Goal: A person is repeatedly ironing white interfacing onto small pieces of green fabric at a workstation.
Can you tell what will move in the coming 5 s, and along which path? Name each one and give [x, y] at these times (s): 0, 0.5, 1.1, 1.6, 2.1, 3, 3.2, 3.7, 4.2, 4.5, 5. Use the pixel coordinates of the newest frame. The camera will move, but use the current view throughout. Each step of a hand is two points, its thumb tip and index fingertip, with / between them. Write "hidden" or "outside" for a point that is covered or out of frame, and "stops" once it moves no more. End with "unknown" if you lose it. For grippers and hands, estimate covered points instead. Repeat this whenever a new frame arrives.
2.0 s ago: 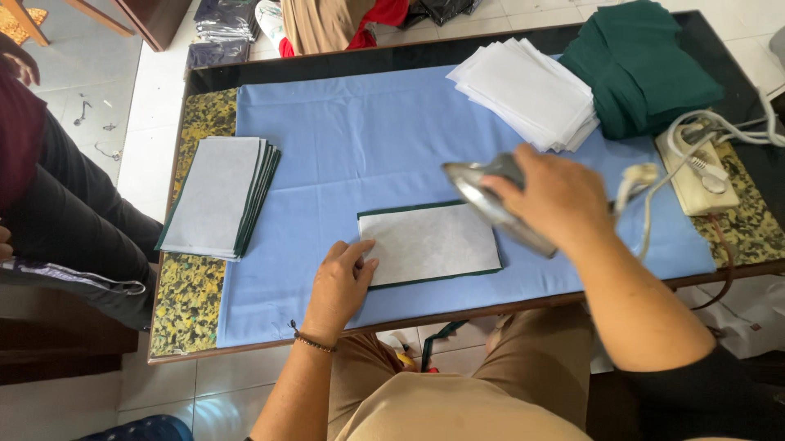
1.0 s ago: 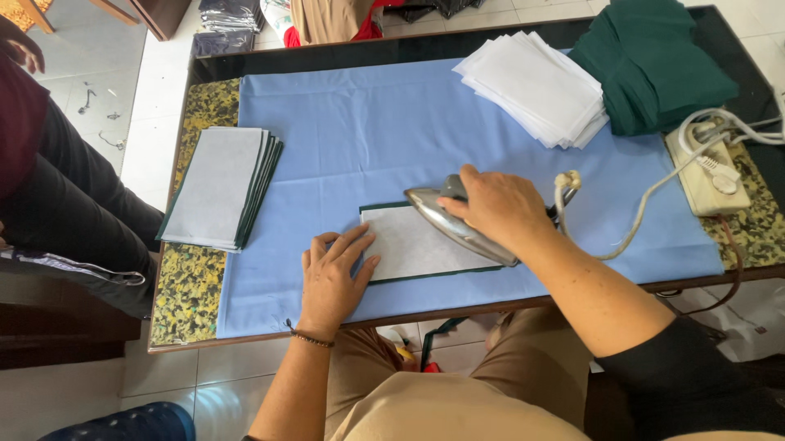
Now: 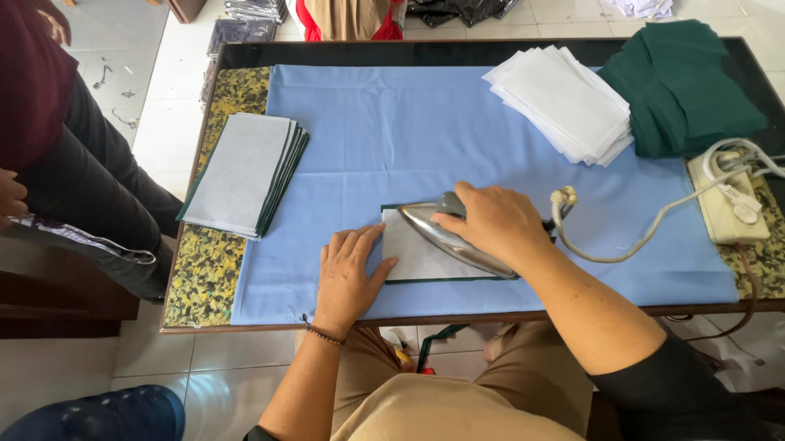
grey and chrome electric iron: [467, 235] [429, 240] [409, 261] [415, 255] [414, 253] [414, 251] [417, 241] [434, 226] [436, 229] [455, 233] [455, 228]
left hand: [393, 259]/[382, 228] [318, 244]/[293, 229] [301, 248]/[278, 236] outside outside/[7, 277] [176, 288]/[187, 280] [350, 299]/[352, 288] [386, 295]/[389, 276] [385, 293]/[392, 274] [385, 293]/[391, 276] [399, 266]/[395, 245]
right hand: [436, 218]/[467, 216] [399, 233]/[425, 222] [384, 269]/[412, 251] [386, 262]/[418, 240] [384, 259]/[414, 236] [383, 254]/[417, 233] [383, 238]/[418, 222] [396, 219]/[433, 207] [394, 219]/[433, 207] [411, 214]/[451, 206] [420, 217]/[450, 212]

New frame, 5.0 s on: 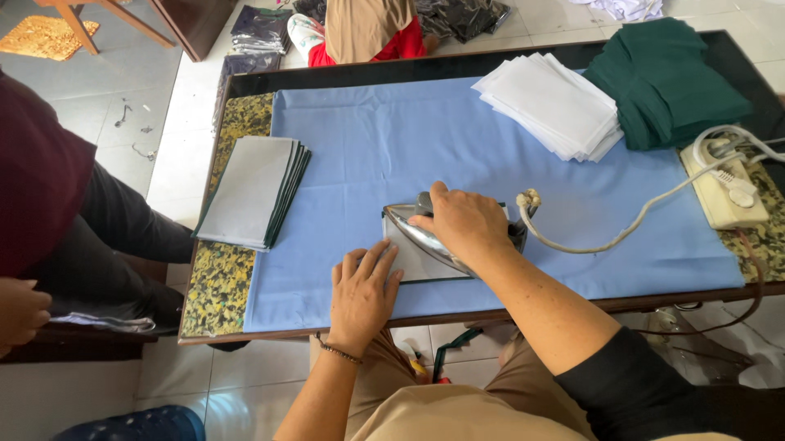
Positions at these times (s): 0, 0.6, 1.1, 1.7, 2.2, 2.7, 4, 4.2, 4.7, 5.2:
grey and chrome electric iron: [449, 230] [468, 228] [477, 225] [489, 225] [506, 223] [487, 213] [586, 225] stops
green fabric piece faced with white interfacing: [449, 244] [449, 244] [449, 244] [449, 244] [449, 244] [449, 244] [452, 246] [454, 243] [373, 156] [246, 187]
left hand: [399, 271]/[394, 251] [399, 270]/[395, 249] [400, 270]/[397, 252] [346, 262]/[335, 244] [400, 276]/[399, 273] [391, 272]/[386, 259] [406, 234]/[387, 217] [416, 228]/[389, 207] [328, 179]/[316, 170] [224, 207]/[200, 198]
right hand: [414, 222]/[444, 216] [431, 215]/[461, 210] [443, 210]/[474, 207] [457, 209]/[490, 207] [474, 205]/[508, 203] [453, 210]/[484, 198] [561, 198]/[597, 204] [559, 194]/[603, 207] stops

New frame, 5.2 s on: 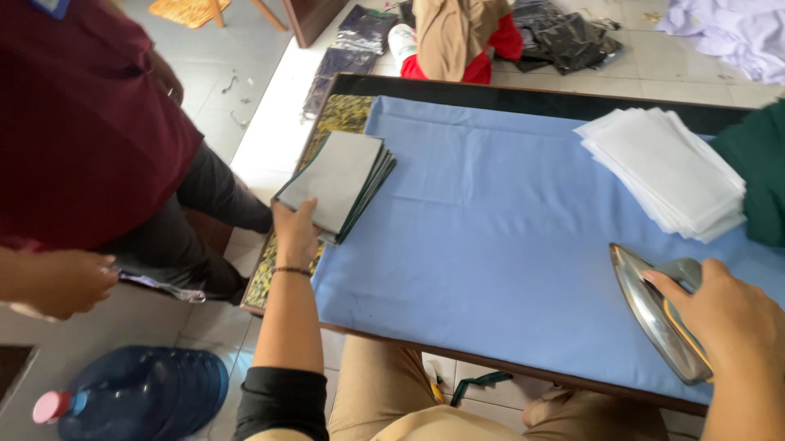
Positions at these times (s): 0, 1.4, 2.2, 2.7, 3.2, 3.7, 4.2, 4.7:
grey and chrome electric iron: [675, 309] [687, 320] stops
small green fabric rectangle: hidden hidden hidden hidden hidden [665, 233] [562, 316] [504, 275]
left hand: [310, 196]/[291, 182] [417, 270]/[409, 237] [459, 294]/[450, 277] [467, 293]/[461, 274] [469, 292]/[466, 273] [603, 290]/[607, 241] [519, 304]/[517, 289] [459, 291]/[470, 293]
right hand: [649, 268]/[705, 295] [674, 272]/[714, 262] outside outside outside [685, 234]/[680, 233] [636, 280]/[622, 270] [577, 307]/[568, 308]

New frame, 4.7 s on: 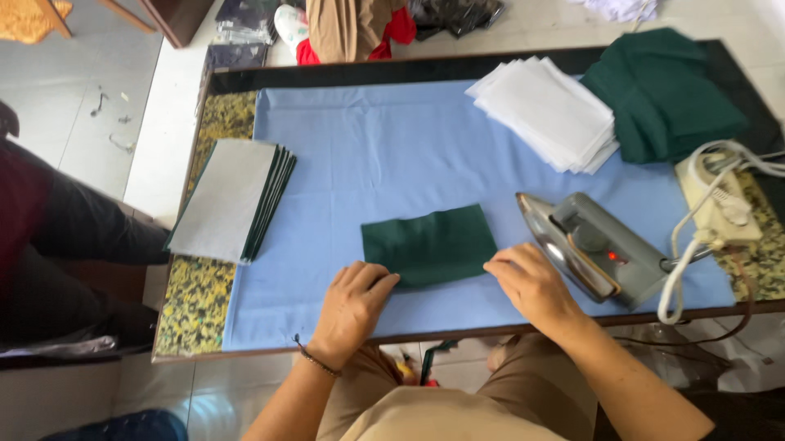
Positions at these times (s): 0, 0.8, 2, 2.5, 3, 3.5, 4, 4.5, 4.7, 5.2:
small green fabric rectangle: [429, 247] [430, 255] [433, 264] stops
white interfacing sheet: hidden hidden [550, 100] [554, 102] [552, 104] [428, 241] [429, 262] stops
left hand: [385, 278]/[396, 276] [382, 282]/[377, 285] [371, 275]/[367, 264] [370, 275]/[367, 265] [369, 275]/[365, 266] [358, 264]/[365, 269] [373, 282]/[366, 293] stops
right hand: [498, 262]/[490, 266] [495, 273]/[493, 270] [590, 133]/[581, 146] [601, 121]/[597, 114] [592, 110]/[590, 122] [473, 266]/[448, 259] [480, 283]/[459, 274] [492, 290]/[474, 282] stops

